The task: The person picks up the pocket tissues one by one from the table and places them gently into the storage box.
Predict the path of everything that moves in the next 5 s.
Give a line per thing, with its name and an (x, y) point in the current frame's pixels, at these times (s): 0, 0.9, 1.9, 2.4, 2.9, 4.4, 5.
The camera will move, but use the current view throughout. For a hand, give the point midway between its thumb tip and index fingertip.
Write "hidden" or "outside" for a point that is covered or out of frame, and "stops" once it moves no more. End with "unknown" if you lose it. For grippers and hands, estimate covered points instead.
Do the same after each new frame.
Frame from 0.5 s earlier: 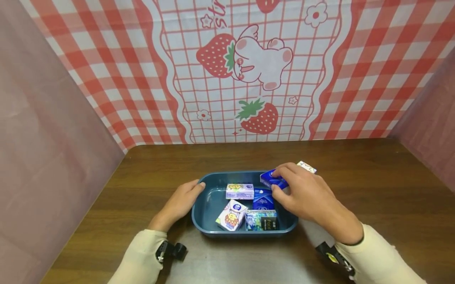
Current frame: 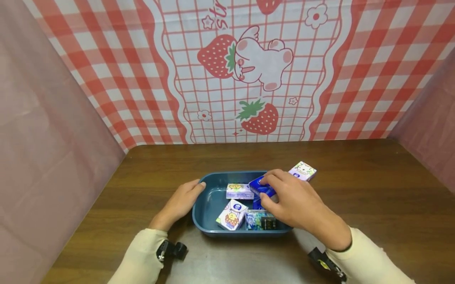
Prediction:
dark blue pocket tissue pack: (262, 187) (237, 201) (223, 206) (220, 208) (217, 213) stops
right hand: (264, 189) (237, 205) (222, 214) (219, 215) (219, 216) (233, 204) (246, 192)

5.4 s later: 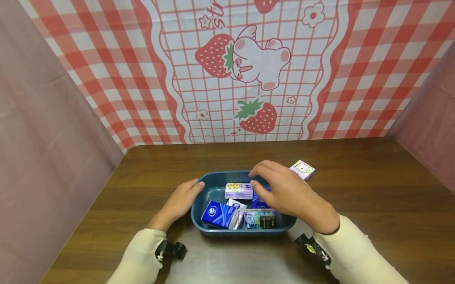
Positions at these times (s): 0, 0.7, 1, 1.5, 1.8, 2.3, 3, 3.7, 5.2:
right hand: (254, 182) (268, 171) (271, 170) (279, 167) (285, 166) (289, 166) (296, 167) (297, 171) (300, 174)

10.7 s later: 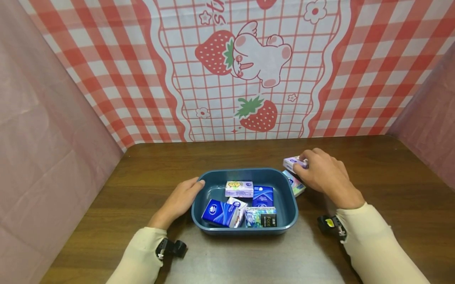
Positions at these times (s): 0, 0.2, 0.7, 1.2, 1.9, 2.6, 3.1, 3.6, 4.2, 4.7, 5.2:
white and lavender cartoon pocket tissue pack: (296, 163) (295, 163) (294, 162) (293, 163) (290, 162) (286, 162) (287, 160) (283, 161) (277, 162) (268, 165) (262, 169)
right hand: (301, 162) (301, 162) (301, 162) (299, 161) (297, 161) (293, 160) (295, 159) (290, 160) (285, 162) (275, 167) (269, 171)

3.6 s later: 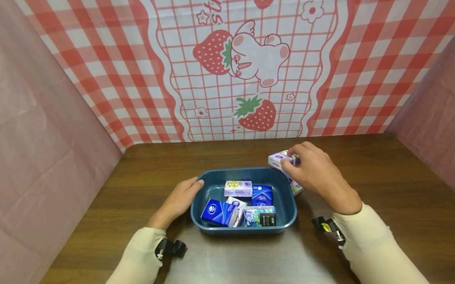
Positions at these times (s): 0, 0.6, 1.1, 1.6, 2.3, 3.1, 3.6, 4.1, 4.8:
white and lavender cartoon pocket tissue pack: (282, 160) (275, 162) (267, 165) (260, 169) (250, 174) (236, 185) (233, 187) (231, 189) (227, 190)
right hand: (289, 159) (283, 161) (274, 166) (268, 170) (258, 179) (243, 194) (239, 196) (235, 199) (231, 207)

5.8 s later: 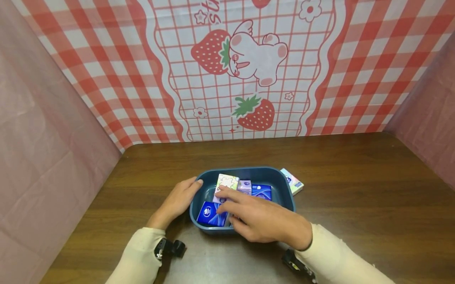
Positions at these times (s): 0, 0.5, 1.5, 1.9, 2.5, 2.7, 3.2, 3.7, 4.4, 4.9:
right hand: (228, 216) (229, 214) (242, 195) (245, 192) (248, 189) (248, 188) (250, 187) (256, 180) (266, 172) (277, 170)

